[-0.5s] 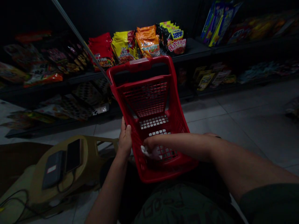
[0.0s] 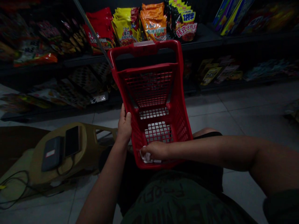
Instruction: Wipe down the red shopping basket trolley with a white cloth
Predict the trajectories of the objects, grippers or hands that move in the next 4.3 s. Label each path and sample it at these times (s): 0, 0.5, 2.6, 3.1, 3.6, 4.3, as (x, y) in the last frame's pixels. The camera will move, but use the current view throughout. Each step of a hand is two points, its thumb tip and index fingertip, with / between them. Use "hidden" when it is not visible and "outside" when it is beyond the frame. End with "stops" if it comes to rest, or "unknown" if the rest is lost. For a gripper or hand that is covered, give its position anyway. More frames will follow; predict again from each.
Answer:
red shopping trolley: (152, 107) (152, 107) (151, 110) (153, 114) (157, 121) (159, 119)
white cloth: (147, 157) (177, 149) (174, 151) hidden hidden (160, 82)
left hand: (130, 112)/(125, 103) (134, 113)/(126, 102) (131, 117)/(134, 107) (132, 119)/(136, 109) (133, 121)/(138, 111) (137, 123)/(145, 117)
right hand: (150, 158)/(143, 157) (177, 150)/(170, 152) (182, 147)/(182, 151) unknown

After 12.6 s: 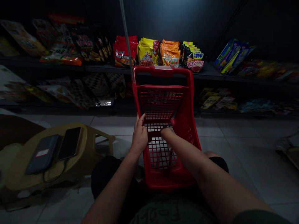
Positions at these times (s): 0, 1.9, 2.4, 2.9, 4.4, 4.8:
red shopping trolley: (166, 128) (168, 134) (165, 134) (160, 127) (155, 120) (158, 119)
white cloth: hidden hidden hidden (176, 152) (166, 163) (157, 160)
left hand: (143, 126)/(145, 114) (144, 128)/(146, 117) (143, 125)/(144, 113) (138, 119)/(138, 107) (136, 114)/(135, 99) (145, 114)/(139, 102)

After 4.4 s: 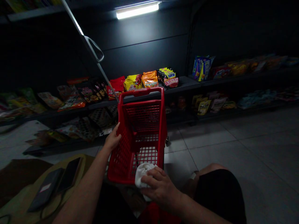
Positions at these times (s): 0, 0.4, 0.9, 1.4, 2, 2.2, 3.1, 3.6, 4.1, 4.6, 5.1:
red shopping trolley: (140, 137) (142, 135) (143, 131) (147, 130) (153, 128) (154, 128) (149, 130) (147, 128) (150, 128) stops
white cloth: (144, 177) (137, 176) (148, 158) (136, 162) (153, 155) (173, 129) (168, 131) (167, 131) (150, 156) (147, 161) (147, 162)
left hand: (121, 135)/(119, 122) (127, 133)/(122, 124) (121, 150)/(124, 144) (118, 145)/(122, 139) (146, 146)/(150, 142) (145, 148)/(149, 150) (145, 148)/(147, 153) (144, 148)/(146, 152) (133, 143)/(140, 145) (142, 147)/(147, 149) (142, 147)/(146, 151)
right hand: (143, 194)/(141, 191) (136, 194)/(133, 191) (146, 168)/(145, 163) (141, 173)/(134, 173) (154, 163)/(151, 154) (173, 136)/(172, 130) (165, 136)/(166, 129) (166, 132)/(170, 126) (152, 158)/(149, 157) (150, 164)/(147, 163) (147, 171)/(144, 166)

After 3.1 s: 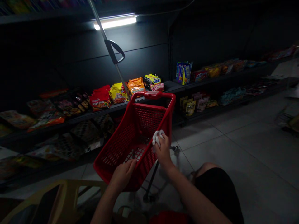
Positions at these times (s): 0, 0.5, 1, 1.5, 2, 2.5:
white cloth: (158, 138) (156, 139) (141, 169) (139, 176) (139, 176) (145, 161)
left hand: (135, 162)/(139, 166) (134, 161)/(137, 166) (120, 158)/(130, 159) (131, 161)/(137, 162) (132, 161)/(137, 164) (132, 162)/(136, 164)
right hand: (155, 144)/(155, 136) (156, 139)/(159, 133) (144, 171)/(140, 170) (142, 179)/(139, 178) (140, 187)/(136, 182) (145, 171)/(141, 162)

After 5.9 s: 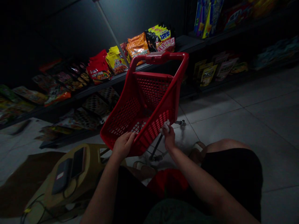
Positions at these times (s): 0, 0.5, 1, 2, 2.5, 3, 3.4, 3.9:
white cloth: (166, 127) (174, 121) (138, 156) (162, 126) (160, 133) (149, 148) (168, 124) hidden
right hand: (165, 128)/(167, 125) (174, 121)/(174, 118) (136, 155)/(139, 149) (162, 128)/(165, 125) (162, 132)/(164, 129) (148, 149)/(150, 145) (167, 128)/(169, 125) unknown

